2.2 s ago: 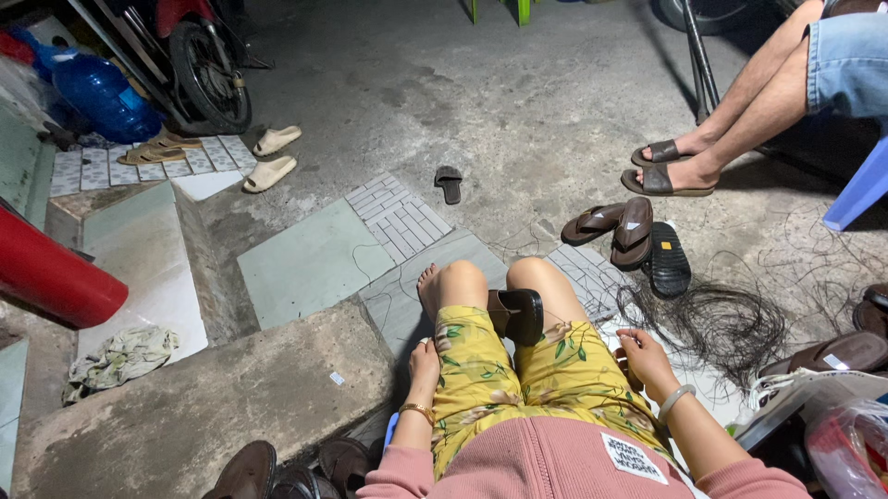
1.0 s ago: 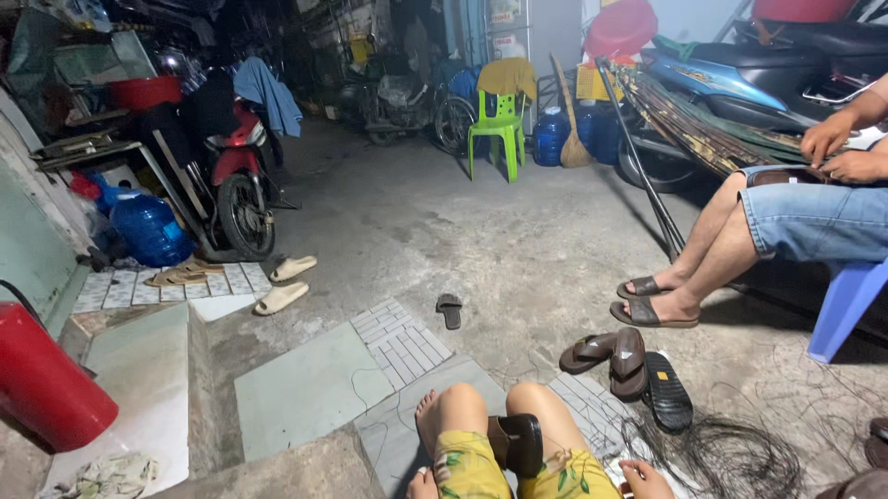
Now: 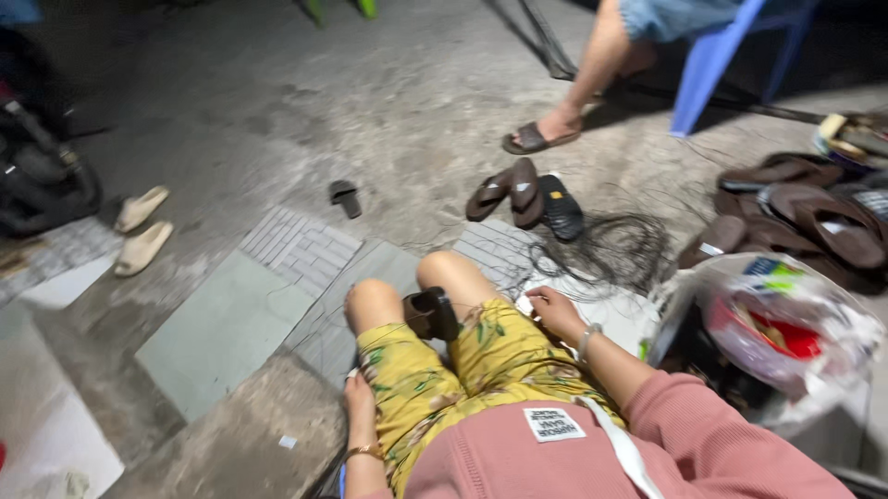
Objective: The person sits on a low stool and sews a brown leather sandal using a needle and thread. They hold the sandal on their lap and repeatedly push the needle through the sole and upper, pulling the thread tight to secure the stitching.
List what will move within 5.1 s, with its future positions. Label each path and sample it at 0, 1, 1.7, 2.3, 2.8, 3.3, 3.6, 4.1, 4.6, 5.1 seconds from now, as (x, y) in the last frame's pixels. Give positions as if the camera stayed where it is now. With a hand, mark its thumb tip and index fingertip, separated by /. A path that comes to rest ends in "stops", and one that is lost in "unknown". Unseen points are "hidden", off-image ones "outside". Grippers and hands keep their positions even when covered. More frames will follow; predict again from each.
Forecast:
brown leather sandal with black sole: (431, 313) (431, 313) (403, 291) stops
stitching awl needle with handle: hidden hidden (443, 294) hidden hidden hidden hidden (463, 299) (453, 301) (446, 311)
strand of dark sewing thread: hidden hidden (295, 308) (453, 336) (470, 317) hidden hidden hidden (349, 299) (370, 319)
left hand: (360, 376)/(365, 379) (348, 349)/(329, 344) (421, 330)/(417, 299) (427, 321)/(417, 303) (322, 397)/(328, 381) unknown
right hand: (534, 305)/(528, 301) (536, 293)/(526, 292) (429, 304)/(431, 292) (459, 356)/(457, 359) (495, 318)/(487, 315) (422, 312)/(416, 314) (431, 306)/(424, 311) (437, 304)/(432, 302) (430, 310)/(428, 310) (418, 319)/(410, 322)

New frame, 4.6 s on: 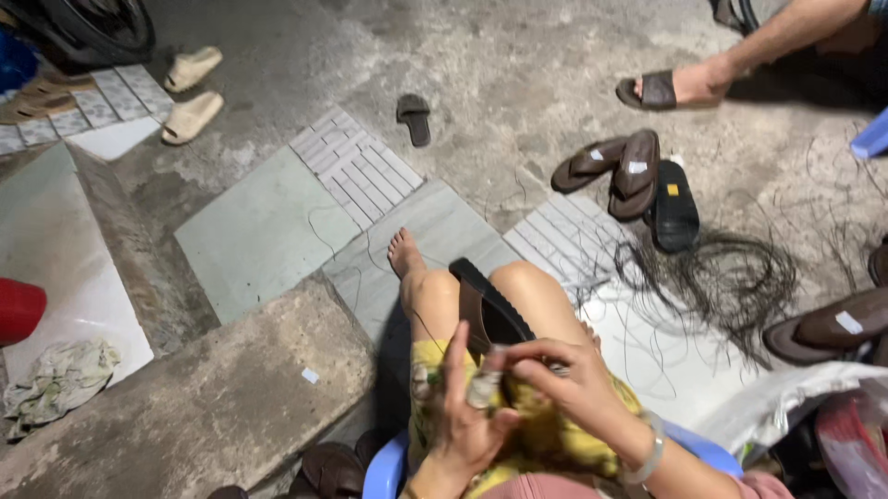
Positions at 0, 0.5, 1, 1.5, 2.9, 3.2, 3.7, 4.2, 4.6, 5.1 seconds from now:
brown leather sandal with black sole: (490, 308) (490, 308) (490, 308) (490, 308) (497, 339) (499, 339) (507, 333) (486, 337) stops
stitching awl needle with handle: (555, 367) (553, 396) (573, 391) (588, 356) hidden hidden (557, 372) (564, 389) (560, 386) (609, 414)
strand of dark sewing thread: (423, 330) (448, 371) (431, 351) (425, 347) hidden hidden hidden (469, 351) (473, 357) (493, 366)
left hand: (507, 424)/(492, 355) (526, 439)/(534, 382) (561, 457)/(534, 371) (492, 403)/(476, 369) (543, 416)/(510, 340) (540, 404)/(521, 340) (551, 396)/(535, 343) (511, 398)/(486, 370) (495, 381)/(495, 360) (525, 414)/(515, 359)
right hand: (523, 369)/(518, 364) (516, 402)/(496, 384) (539, 417)/(525, 371) (552, 352)/(550, 337) (587, 401)/(548, 374) (586, 402)/(548, 372) (578, 396)/(565, 379) (573, 406)/(569, 386) (562, 397)/(547, 359) (609, 409)/(558, 380)

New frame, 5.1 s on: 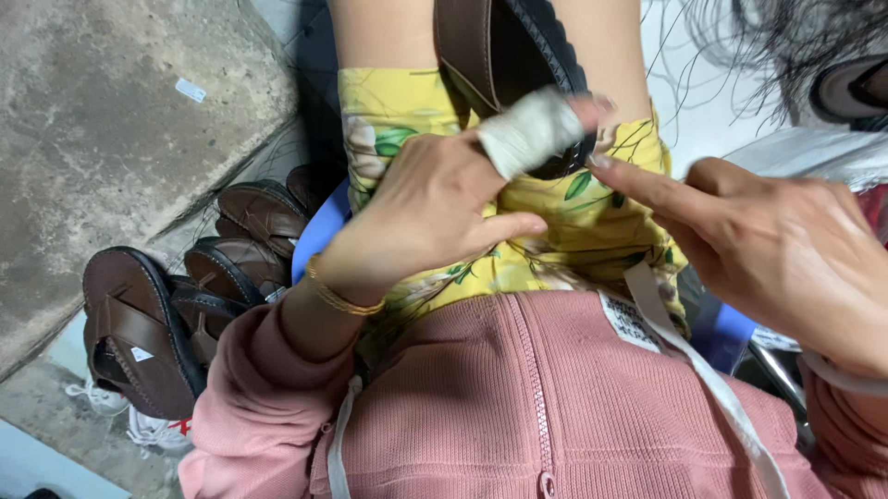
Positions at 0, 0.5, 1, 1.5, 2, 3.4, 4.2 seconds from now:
stitching awl needle with handle: (688, 232) (755, 288) (691, 202) hidden hidden (627, 161) (610, 167)
strand of dark sewing thread: (508, 135) (531, 144) (440, 85) (631, 137) (396, 45) (544, 156) (538, 154)
left hand: (548, 222)/(558, 124) (488, 121)/(496, 96) (533, 199)/(527, 175) (438, 288)/(458, 286) outside (556, 189)/(578, 71) (533, 189)/(509, 211)
right hand: (681, 214)/(613, 159) (768, 306)/(725, 253) (655, 209)/(620, 212) (687, 194)/(622, 128) (703, 200)/(749, 211) (630, 197)/(624, 151) (602, 187)/(591, 129)

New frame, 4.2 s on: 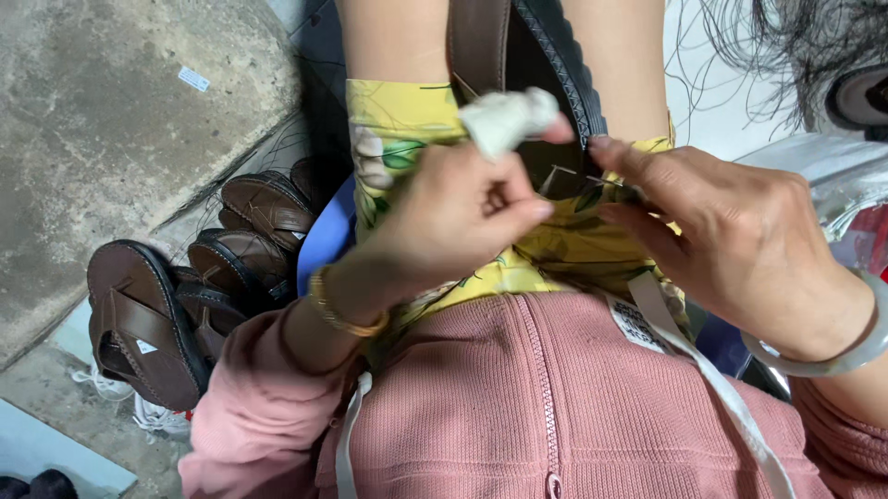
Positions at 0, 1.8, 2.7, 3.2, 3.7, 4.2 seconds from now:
brown leather sandal with black sole: (527, 83) (527, 83) (527, 83) (527, 90) (524, 95) (516, 111)
stitching awl needle with handle: (624, 191) (690, 202) (632, 187) (603, 179) (600, 200) (597, 223)
strand of dark sewing thread: (552, 177) (529, 139) (489, 158) (551, 178) (549, 189) (547, 202)
left hand: (546, 213)/(521, 234) (407, 66)/(442, 39) (136, 84)/(125, 87) (572, 226)/(576, 79) (572, 234)/(569, 110) (534, 240)/(531, 212)
right hand: (615, 210)/(607, 152) (664, 203)/(661, 146) (686, 217)/(634, 147) (681, 220)/(611, 159) (618, 224)/(624, 197) (605, 239)/(631, 242)

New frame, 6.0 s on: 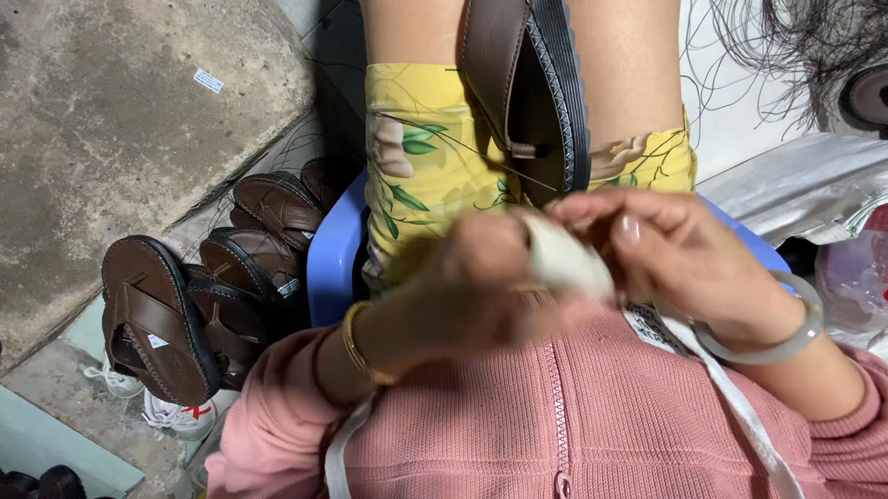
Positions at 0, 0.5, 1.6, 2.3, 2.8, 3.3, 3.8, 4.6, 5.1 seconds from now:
stitching awl needle with handle: hidden hidden hidden (627, 188) (608, 189) hidden hidden (740, 185) (674, 202)
strand of dark sewing thread: (486, 157) hidden (521, 187) (535, 178) (548, 170) (535, 166) (574, 175) (635, 188) (517, 126)
left hand: (583, 299)/(578, 281) (465, 210)/(460, 214) (260, 136)/(235, 110) (565, 221)/(585, 98) (549, 271)/(532, 260) (536, 200)/(540, 135) (564, 213)/(534, 191) (534, 173)/(496, 184) (586, 204)/(542, 155)
right hand: (622, 238)/(569, 227) (643, 221)/(636, 189) (655, 231)/(603, 169) (633, 216)/(620, 170) (613, 213)/(623, 186) (624, 217)/(588, 151) (749, 240)/(669, 191) (699, 215)/(701, 148) (614, 194)/(621, 193)

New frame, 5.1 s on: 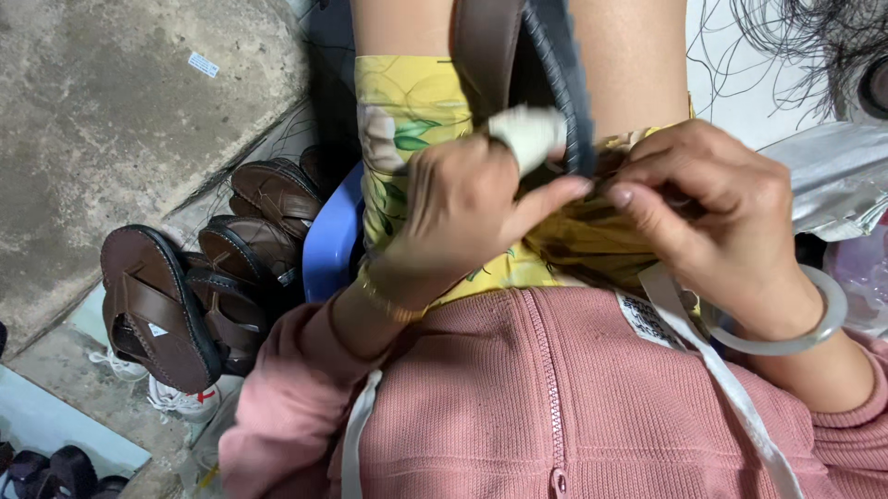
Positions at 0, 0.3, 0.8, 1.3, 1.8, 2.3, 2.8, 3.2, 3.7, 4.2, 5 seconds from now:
stitching awl needle with handle: (680, 202) (690, 171) (674, 201) (876, 93) (864, 98) (844, 107) (670, 153) (590, 175) hidden hidden (720, 171)
strand of dark sewing thread: (516, 120) (442, 79) (465, 88) (442, 86) (623, 47) (611, 31) (517, 175) (526, 173) (536, 171) (547, 169) (515, 153)
left hand: (587, 203)/(543, 150) (561, 153)/(533, 138) (557, 231)/(555, 236) (534, 191)/(535, 146) (357, 76)/(384, 119) (564, 221)/(532, 210) (484, 197)/(406, 129) (557, 215)/(520, 159) (543, 258)/(516, 241) (528, 214)/(537, 142) (456, 171)/(409, 154)
right hand: (617, 193)/(625, 192) (640, 168)/(636, 181) (642, 220)/(607, 213) (840, 85)/(840, 45) (776, 164)/(739, 223) (763, 152)/(790, 78) (658, 212)/(605, 154) (670, 200)/(600, 156) (618, 205)/(632, 180) (635, 205)/(590, 148) (713, 199)/(690, 172)

